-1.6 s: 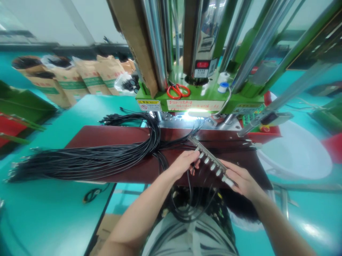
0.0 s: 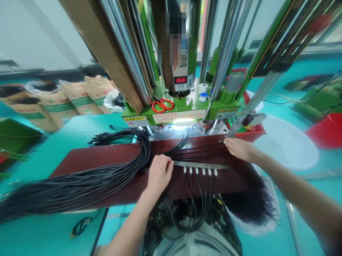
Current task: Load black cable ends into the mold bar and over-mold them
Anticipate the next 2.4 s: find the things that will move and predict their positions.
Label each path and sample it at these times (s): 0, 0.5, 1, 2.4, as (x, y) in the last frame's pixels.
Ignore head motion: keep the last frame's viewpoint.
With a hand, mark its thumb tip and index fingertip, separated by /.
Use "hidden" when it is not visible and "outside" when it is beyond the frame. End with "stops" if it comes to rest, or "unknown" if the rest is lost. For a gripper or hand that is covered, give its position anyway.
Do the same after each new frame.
left hand: (172, 162)/(172, 165) (173, 159)/(173, 161) (188, 144)/(182, 142) (187, 144)/(182, 142)
right hand: (229, 148)/(225, 147) (240, 144)/(234, 144) (236, 166)/(230, 164) (234, 166)/(228, 164)

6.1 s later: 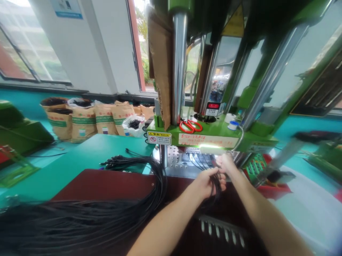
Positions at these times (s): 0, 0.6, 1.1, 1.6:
metal mold bar with connector slots: hidden (198, 164) (202, 175) (204, 179)
black cable bunch with molded plugs: (215, 189) (203, 210) (135, 163) (150, 164)
left hand: (218, 168)/(223, 172) (223, 220)/(222, 231) (119, 145)/(122, 151) (136, 158)/(135, 166)
right hand: (219, 147)/(216, 151) (220, 162)/(219, 163) (223, 175)/(222, 175) (232, 193)/(226, 188)

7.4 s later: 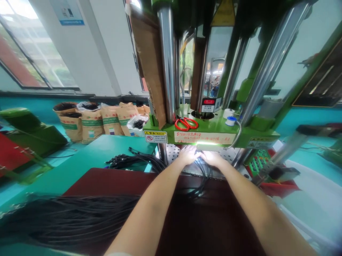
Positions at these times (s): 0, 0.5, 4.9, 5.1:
black cable bunch with silver plugs: (203, 185) (202, 195) stops
single black cable with metal plug: hidden hidden (232, 212) (241, 205)
left hand: (200, 153)/(198, 147) (195, 155)/(193, 147) outside/(221, 253) (226, 201)/(225, 200)

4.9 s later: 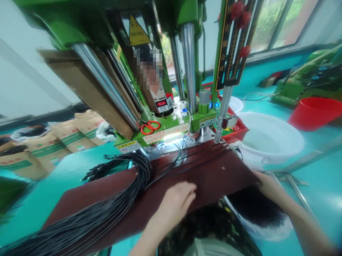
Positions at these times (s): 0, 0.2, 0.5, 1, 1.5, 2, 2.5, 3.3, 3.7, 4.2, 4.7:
single black cable with metal plug: (200, 164) (209, 157) (211, 156) (192, 175) (181, 160) (180, 159) (183, 162) (183, 161) (184, 161) stops
left hand: (193, 196)/(197, 192) (198, 159)/(199, 159) (199, 158)/(199, 157) (193, 179)/(192, 177) (180, 154)/(182, 156) (182, 159)/(184, 163) (185, 161)/(186, 165) (185, 160)/(186, 165) (184, 161)/(187, 165) (187, 162)/(188, 166) (187, 161)/(188, 165)

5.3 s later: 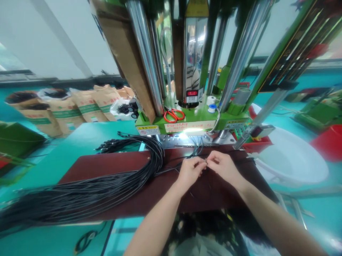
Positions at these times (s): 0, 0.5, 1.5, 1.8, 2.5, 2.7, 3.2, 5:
single black cable with metal plug: (206, 164) (207, 161) (225, 173) (225, 170) (244, 177) (245, 178) (238, 175) (227, 172)
left hand: (206, 163)/(206, 168) (203, 157)/(204, 161) (225, 172)/(225, 176) (226, 169)/(223, 172) (243, 177)/(240, 179) (246, 179)/(241, 181) (236, 175)/(236, 177) (201, 179)/(203, 175)
right hand: (208, 162)/(209, 165) (213, 159)/(216, 163) (229, 172)/(229, 176) (229, 171)/(230, 175) (253, 181)/(247, 177) (252, 180)/(247, 180) (243, 175)/(243, 179) (261, 170)/(255, 168)

